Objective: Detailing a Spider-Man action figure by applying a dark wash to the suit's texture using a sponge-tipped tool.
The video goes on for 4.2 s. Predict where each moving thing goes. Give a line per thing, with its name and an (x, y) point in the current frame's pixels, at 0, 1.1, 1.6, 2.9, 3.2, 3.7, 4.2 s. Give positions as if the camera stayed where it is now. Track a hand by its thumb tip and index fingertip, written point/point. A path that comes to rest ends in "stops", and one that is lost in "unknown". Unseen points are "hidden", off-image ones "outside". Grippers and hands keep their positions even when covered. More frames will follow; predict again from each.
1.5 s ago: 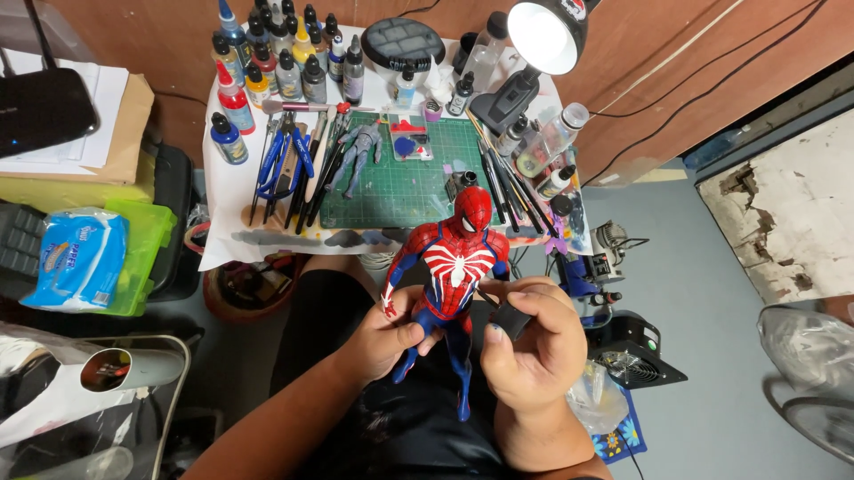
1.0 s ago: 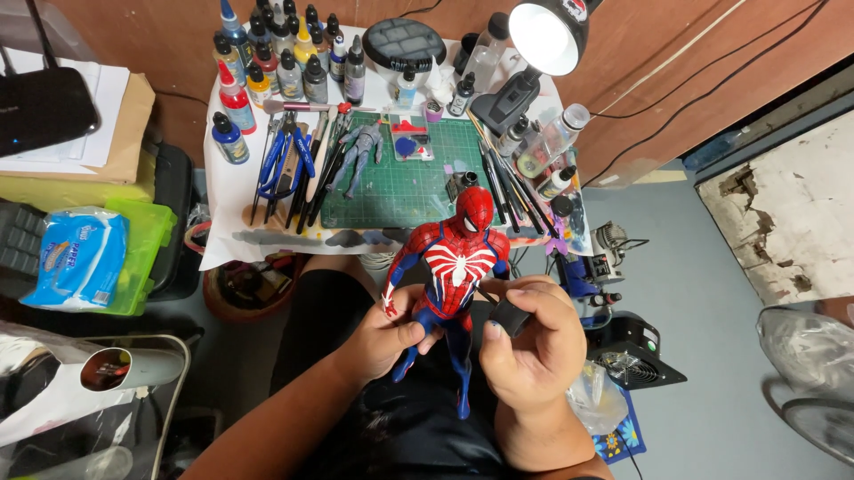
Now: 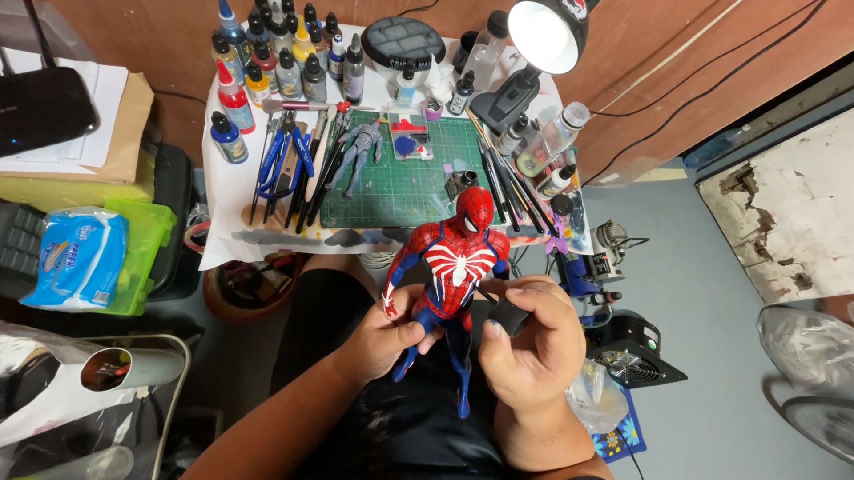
Spider-Man action figure: (450, 283) (458, 272) (459, 261) (445, 262) stops
black bottle cap with applicator: (507, 315) (529, 309) (527, 311) (488, 307) stops
left hand: (421, 328)/(442, 301) (436, 325)/(444, 299) (442, 324)/(438, 290) (448, 320)/(441, 281) stops
right hand: (493, 321)/(512, 296) (518, 317)/(532, 292) (508, 316)/(530, 293) (472, 306)/(501, 288) stops

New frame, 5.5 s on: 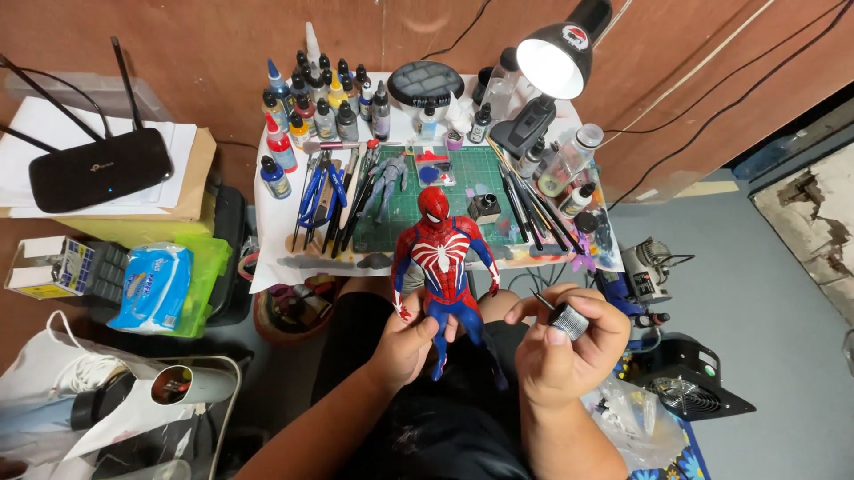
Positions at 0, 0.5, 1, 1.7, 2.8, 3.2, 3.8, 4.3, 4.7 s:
Spider-Man action figure: (443, 273) (435, 270) (425, 266) (427, 266) (431, 260) (432, 268) (459, 305) (461, 302) (462, 314)
black bottle cap with applicator: (568, 320) (568, 295) (503, 195) (494, 197) (505, 190) (545, 187) (565, 315) (553, 312) (552, 336)
left hand: (438, 317)/(451, 312) (427, 313)/(442, 291) (410, 302)/(422, 282) (412, 298)/(429, 283) (411, 296)/(429, 275) (412, 301)/(430, 283) (435, 330)/(453, 310) stops
right hand: (556, 330)/(580, 307) (551, 295)/(577, 278) (496, 202)/(500, 183) (489, 204)/(490, 186) (497, 198)/(498, 182) (536, 197)/(537, 174) (550, 329)/(567, 295) (539, 324)/(556, 294) (539, 346)/(554, 316)

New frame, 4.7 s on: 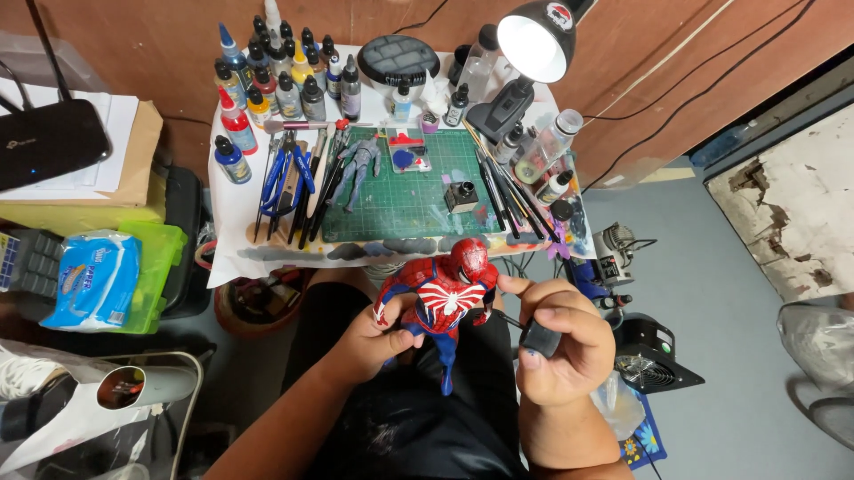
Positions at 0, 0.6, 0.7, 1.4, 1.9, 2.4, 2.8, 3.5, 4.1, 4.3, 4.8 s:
Spider-Man action figure: (442, 309) (443, 310) (446, 307) (454, 292) (453, 289) (450, 286) (449, 283) (416, 354) (414, 363) stops
black bottle cap with applicator: (540, 337) (538, 336) (538, 334) (525, 314) (514, 308) (510, 299) (550, 292) (491, 322) (476, 332) (475, 333) (475, 345)
left hand: (413, 333)/(433, 307) (416, 335)/(431, 300) (418, 334)/(434, 300) (431, 333)/(438, 301) (429, 337)/(429, 307) (430, 341)/(430, 312) (416, 328)/(422, 301) (376, 372)/(389, 378) (373, 380)/(386, 389) (371, 381)/(385, 387) (367, 386)/(386, 377)
right hand: (527, 348)/(543, 316) (522, 347)/(540, 315) (523, 346)/(539, 313) (510, 327)/(527, 296) (500, 318)/(515, 293) (496, 306)/(511, 285) (535, 302)/(545, 276) (482, 332)/(480, 308) (468, 339)/(464, 323) (465, 340)/(461, 325) (467, 352)/(463, 336)

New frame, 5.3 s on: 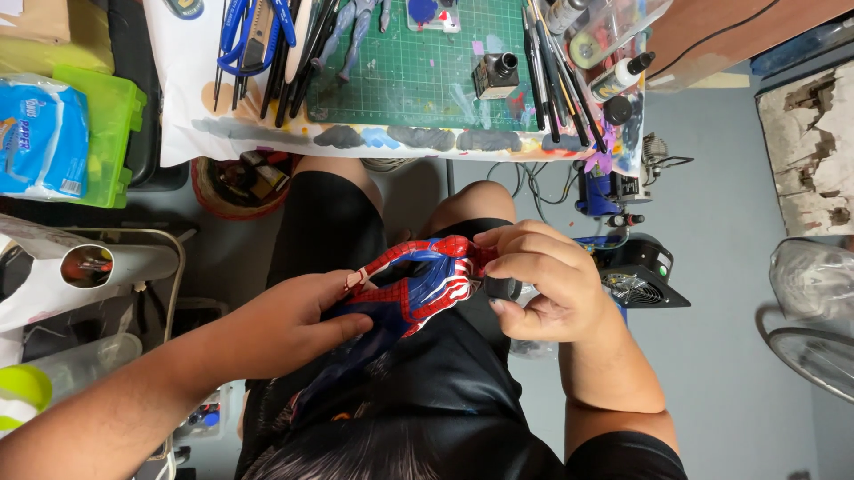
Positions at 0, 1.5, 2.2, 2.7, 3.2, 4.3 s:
black bottle cap with applicator: (502, 287) (500, 287) (500, 286) (499, 287) (499, 286) (497, 267)
right hand: (490, 294)/(484, 272) (487, 292)/(483, 272) (489, 294)/(484, 273) (486, 293)/(483, 274) (486, 291)/(483, 272) (486, 270)/(483, 255)

